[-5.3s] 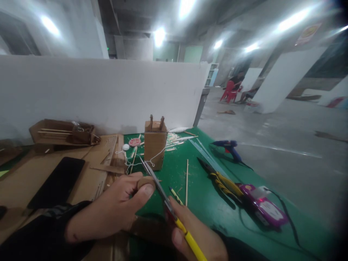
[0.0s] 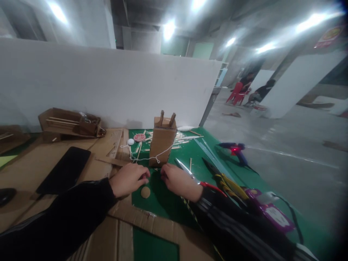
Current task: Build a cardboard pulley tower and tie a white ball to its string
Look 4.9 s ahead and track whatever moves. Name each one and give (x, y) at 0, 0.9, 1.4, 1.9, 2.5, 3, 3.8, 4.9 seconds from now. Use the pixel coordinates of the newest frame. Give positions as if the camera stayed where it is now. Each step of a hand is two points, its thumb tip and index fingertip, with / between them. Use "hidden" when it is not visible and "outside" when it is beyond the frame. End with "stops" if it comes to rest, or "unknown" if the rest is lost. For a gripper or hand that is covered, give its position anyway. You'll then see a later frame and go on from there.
small cardboard disc: (146, 192) (146, 192) (146, 192) (146, 192) (146, 192) (150, 190) (158, 185) (159, 187)
left hand: (147, 180)/(147, 179) (149, 173)/(151, 169) (153, 170)/(154, 168) (99, 117)/(97, 117) (92, 114)/(90, 115) (113, 127)/(110, 130) (154, 191)/(161, 181) (157, 190)/(160, 182)
right hand: (164, 176)/(163, 175) (155, 171)/(153, 171) (154, 170)/(154, 172) (159, 174)/(157, 171) (158, 175)/(155, 174) (149, 196)/(147, 194) (160, 198)/(166, 184) (161, 196)/(163, 189)

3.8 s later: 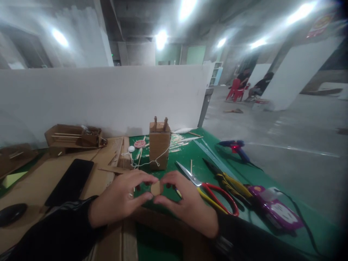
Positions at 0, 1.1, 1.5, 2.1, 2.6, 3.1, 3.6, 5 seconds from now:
scissors with red and yellow handles: (200, 184) (200, 184) (200, 184) (199, 185) (201, 185) (232, 194) (180, 211) (171, 185)
small cardboard disc: (157, 188) (157, 190) (156, 197) (157, 200) (156, 203) stops
left hand: (151, 194)/(157, 184) (154, 193)/(158, 185) (150, 199)/(153, 196) (153, 202)/(159, 197) (153, 211)/(156, 196) (167, 247)/(177, 235) (188, 249)/(188, 234) (156, 205)/(155, 197)
right hand: (156, 201)/(161, 186) (159, 199)/(160, 192) (157, 205)/(159, 200) (209, 192)/(210, 192) (210, 196)/(211, 192) (233, 236)/(224, 192) (195, 247)/(189, 207) (155, 152)/(158, 164)

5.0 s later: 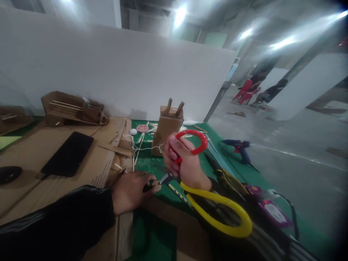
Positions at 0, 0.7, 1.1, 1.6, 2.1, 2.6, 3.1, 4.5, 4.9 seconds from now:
right hand: (172, 135)/(173, 149) (169, 136)/(172, 148) (167, 135)/(170, 149) (169, 132)/(169, 148) (168, 133)/(171, 147) (165, 134)/(167, 148) (164, 135)/(167, 148) stops

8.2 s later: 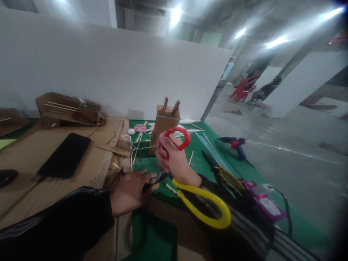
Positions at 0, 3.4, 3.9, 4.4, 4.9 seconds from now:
scissors with red and yellow handles: (171, 169) hidden hidden (167, 169) (225, 186)
small cardboard disc: (153, 184) (152, 181) (152, 181) (151, 181) (134, 166)
left hand: (154, 186)/(156, 179) (153, 183)/(155, 177) (154, 183)/(151, 178) (154, 183)/(154, 177) (137, 173)/(137, 162)

